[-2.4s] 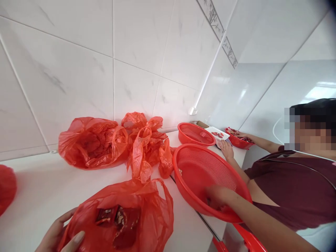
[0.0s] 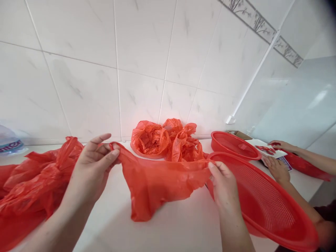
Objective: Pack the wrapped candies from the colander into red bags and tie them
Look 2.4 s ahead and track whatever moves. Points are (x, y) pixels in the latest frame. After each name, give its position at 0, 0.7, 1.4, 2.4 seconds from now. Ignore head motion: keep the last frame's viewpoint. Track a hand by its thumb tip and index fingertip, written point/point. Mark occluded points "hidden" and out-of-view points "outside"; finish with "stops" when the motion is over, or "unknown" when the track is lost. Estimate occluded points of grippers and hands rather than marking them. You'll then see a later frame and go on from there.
red plastic bag: (158, 183) (169, 170) (177, 178) (171, 180)
left hand: (120, 144)/(112, 131) (151, 137)/(154, 137) (180, 165)/(183, 163) (168, 157)/(167, 161)
right hand: (207, 164)/(207, 169) (207, 137)/(196, 142) (182, 146)/(181, 161) (179, 157)/(171, 150)

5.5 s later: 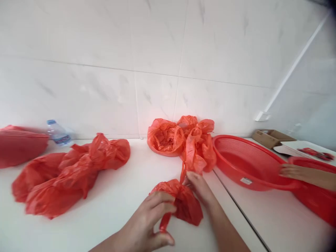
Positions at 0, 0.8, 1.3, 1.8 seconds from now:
red plastic bag: (177, 201) (116, 177) stops
left hand: (176, 246)/(178, 215) (122, 182)/(127, 166) (198, 162)/(210, 161) (214, 145)/(212, 140)

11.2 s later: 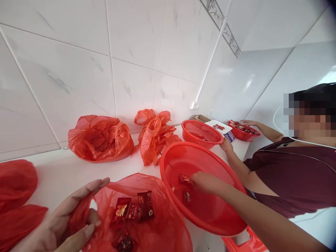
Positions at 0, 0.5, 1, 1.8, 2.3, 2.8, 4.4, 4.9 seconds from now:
red plastic bag: hidden hidden (133, 221) (115, 213) (97, 236) (84, 243) (111, 202) (113, 206)
handful of wrapped candies: (185, 184) (176, 189) (171, 172) (146, 200) (109, 241) (101, 248) hidden hidden
dark red wrapped candies: hidden hidden (124, 214) (109, 216) (97, 217) (90, 223) hidden hidden
right hand: (194, 192)/(192, 187) (184, 201)/(179, 191) (177, 175)/(174, 175) (175, 222)/(165, 226) unknown

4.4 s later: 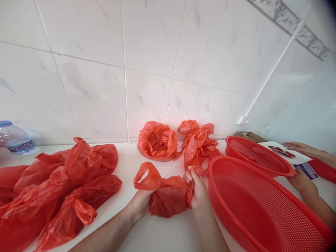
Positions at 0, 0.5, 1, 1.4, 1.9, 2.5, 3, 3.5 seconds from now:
red plastic bag: (168, 194) (168, 198) (171, 209) (169, 214) (167, 219) (166, 215) (163, 215) (166, 218)
left hand: (162, 180)/(167, 180) (159, 178)/(158, 181) (160, 183)/(164, 184) (159, 185)/(155, 196) (171, 191)/(167, 189) (161, 178)/(163, 192) (165, 182)/(165, 184) (165, 185)/(165, 188)
right hand: (195, 168)/(190, 169) (179, 183)/(173, 181) (184, 178)/(187, 192) (178, 177)/(178, 194) (159, 193)/(163, 196) (165, 191)/(161, 184) (165, 192)/(167, 183) (171, 190)/(167, 179)

